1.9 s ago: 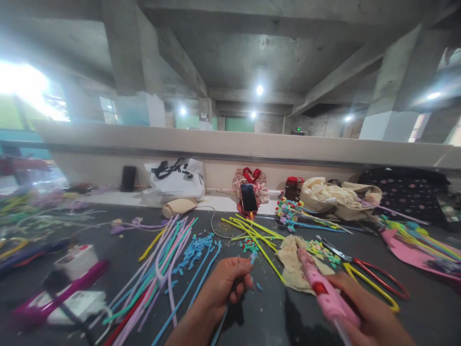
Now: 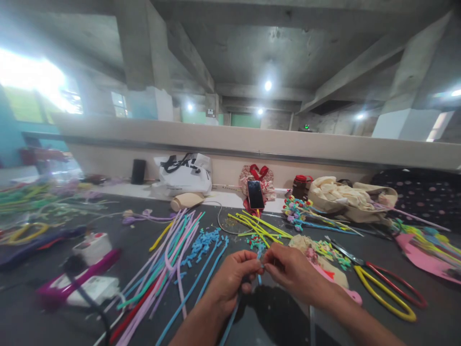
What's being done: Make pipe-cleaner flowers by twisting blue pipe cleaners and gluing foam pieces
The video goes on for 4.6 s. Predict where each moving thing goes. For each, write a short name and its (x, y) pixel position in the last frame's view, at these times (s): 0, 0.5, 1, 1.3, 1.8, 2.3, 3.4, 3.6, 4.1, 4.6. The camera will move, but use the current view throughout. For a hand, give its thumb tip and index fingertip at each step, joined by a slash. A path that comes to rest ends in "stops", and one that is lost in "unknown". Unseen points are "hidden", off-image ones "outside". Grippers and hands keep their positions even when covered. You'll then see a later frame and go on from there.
left hand: (264, 264)/(258, 263) (268, 268)/(261, 273) (270, 279)/(268, 285) (269, 279)/(268, 285) (268, 281)/(268, 288) (271, 280)/(267, 286) (268, 267)/(264, 274) (269, 267)/(264, 274) (266, 263)/(262, 271) (271, 262)/(267, 272)
right hand: (269, 266)/(266, 270) (281, 255)/(281, 260) (276, 269)/(274, 272) (276, 270)/(275, 275) (276, 274)/(276, 279) (274, 272)/(274, 278) (280, 248)/(273, 255) (273, 263)/(266, 264) (271, 266)/(265, 269) (273, 261)/(268, 269)

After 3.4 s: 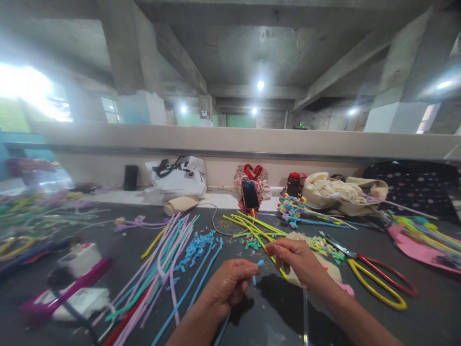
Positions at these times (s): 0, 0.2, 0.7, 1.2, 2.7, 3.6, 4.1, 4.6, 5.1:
long blue pipe cleaner with bud tip: (235, 299) (236, 299) (241, 294) (241, 294) (241, 295) (244, 296) (243, 299) (240, 300) (232, 295)
left hand: (260, 267)/(256, 275) (260, 267)/(256, 275) (257, 263)/(255, 272) (262, 262)/(260, 272) (260, 264)/(258, 271) (264, 266)/(261, 269) (265, 270)/(262, 273) (263, 269)/(261, 272) (250, 255)/(248, 257)
right hand: (272, 247)/(265, 254) (265, 263)/(259, 264) (262, 266)/(257, 269) (264, 260)/(260, 269) (270, 242)/(263, 255) (264, 264)/(259, 259) (264, 265)/(262, 267) (263, 264)/(260, 265) (257, 283)/(252, 285)

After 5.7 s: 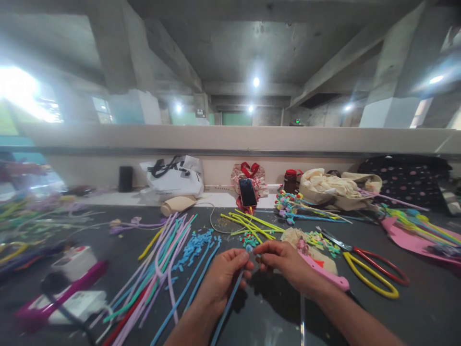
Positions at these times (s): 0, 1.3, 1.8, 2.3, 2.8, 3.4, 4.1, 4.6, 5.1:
pink hot glue gun: (316, 267) (316, 267) (316, 267) (316, 267) (316, 267) (316, 267) (309, 264) (318, 258) (357, 229)
long blue pipe cleaner with bud tip: (233, 293) (235, 297) (234, 295) (233, 295) (229, 299) (236, 305) (247, 292) (273, 289) (289, 283)
left hand: (252, 254)/(248, 259) (258, 264)/(251, 259) (256, 262)/(247, 255) (255, 262)/(246, 255) (254, 261)/(246, 255) (262, 271)/(255, 266) (257, 259)/(252, 266) (288, 255)/(284, 261) (299, 263)/(300, 267)
right hand: (261, 259)/(255, 255) (259, 264)/(259, 267) (257, 265)/(260, 269) (256, 261)/(255, 264) (265, 278)/(260, 281) (262, 267)/(257, 267) (319, 267)/(322, 266) (326, 266)/(322, 265) (360, 234)/(349, 237)

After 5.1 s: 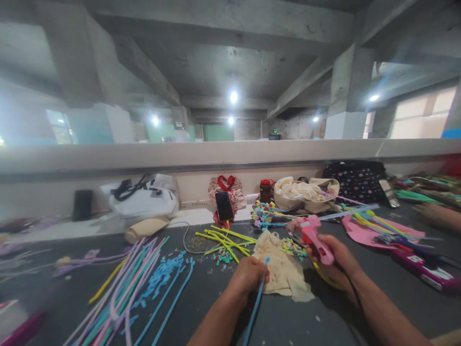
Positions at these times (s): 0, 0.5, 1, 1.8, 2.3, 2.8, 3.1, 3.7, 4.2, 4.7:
pink hot glue gun: (311, 234) (294, 245) (243, 262) (244, 266) (243, 266) (241, 271) (244, 267) (243, 267) (242, 270) (241, 271)
long blue pipe cleaner with bud tip: (258, 298) (228, 292) (196, 316) (201, 311) (201, 311) (201, 313) stops
left hand: (268, 274)/(268, 278) (236, 252)/(235, 260) (211, 265)/(210, 274) (213, 268)/(211, 275) stops
right hand: (315, 238)/(307, 242) (297, 248)/(280, 251) (243, 267)/(236, 287) (242, 273)/(246, 300) (241, 274)/(248, 302) (239, 278)/(249, 309) (241, 275)/(249, 305) (240, 277)/(248, 306) stops

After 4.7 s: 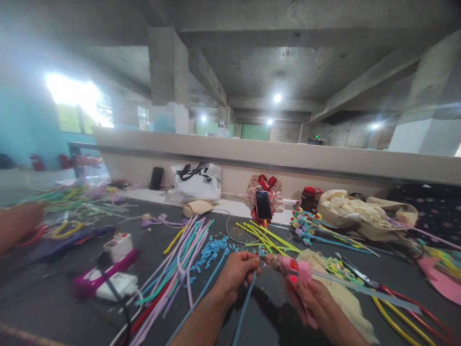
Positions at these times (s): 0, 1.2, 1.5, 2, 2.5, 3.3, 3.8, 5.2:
pink hot glue gun: (299, 273) (300, 273) (301, 272) (313, 268) (322, 298) (336, 308) stops
long blue pipe cleaner with bud tip: (247, 297) (248, 297) (249, 296) (248, 294) (242, 319) (246, 311) (259, 304) (244, 303)
left hand: (261, 261)/(259, 266) (261, 264)/(259, 266) (262, 264)/(260, 267) (263, 262)/(259, 266) (265, 260)/(262, 265) (268, 261)/(265, 266) (273, 264)/(270, 272) (269, 270)/(266, 276)
right hand: (294, 280)/(297, 310) (294, 280)/(300, 314) (294, 281)/(300, 312) (307, 276)/(305, 297) (333, 309)/(325, 296) (277, 270)/(278, 272) (276, 265)/(277, 269) (279, 271)/(276, 274)

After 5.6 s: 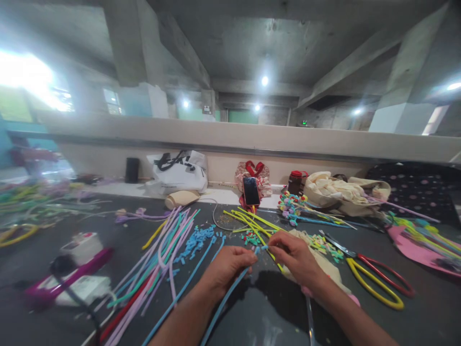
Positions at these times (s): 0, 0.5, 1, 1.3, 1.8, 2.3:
long blue pipe cleaner with bud tip: (228, 292) (225, 301) (224, 304) (224, 305) (223, 293) (225, 293)
left hand: (258, 258)/(254, 264) (258, 274)/(258, 281) (258, 277)/(258, 284) (258, 278)/(257, 284) (257, 261)/(257, 268) (255, 261)/(256, 268)
right hand: (269, 250)/(269, 255) (267, 262)/(267, 268) (267, 268)/(267, 274) (267, 268)/(268, 275) (273, 245)/(269, 252) (265, 261)/(257, 248)

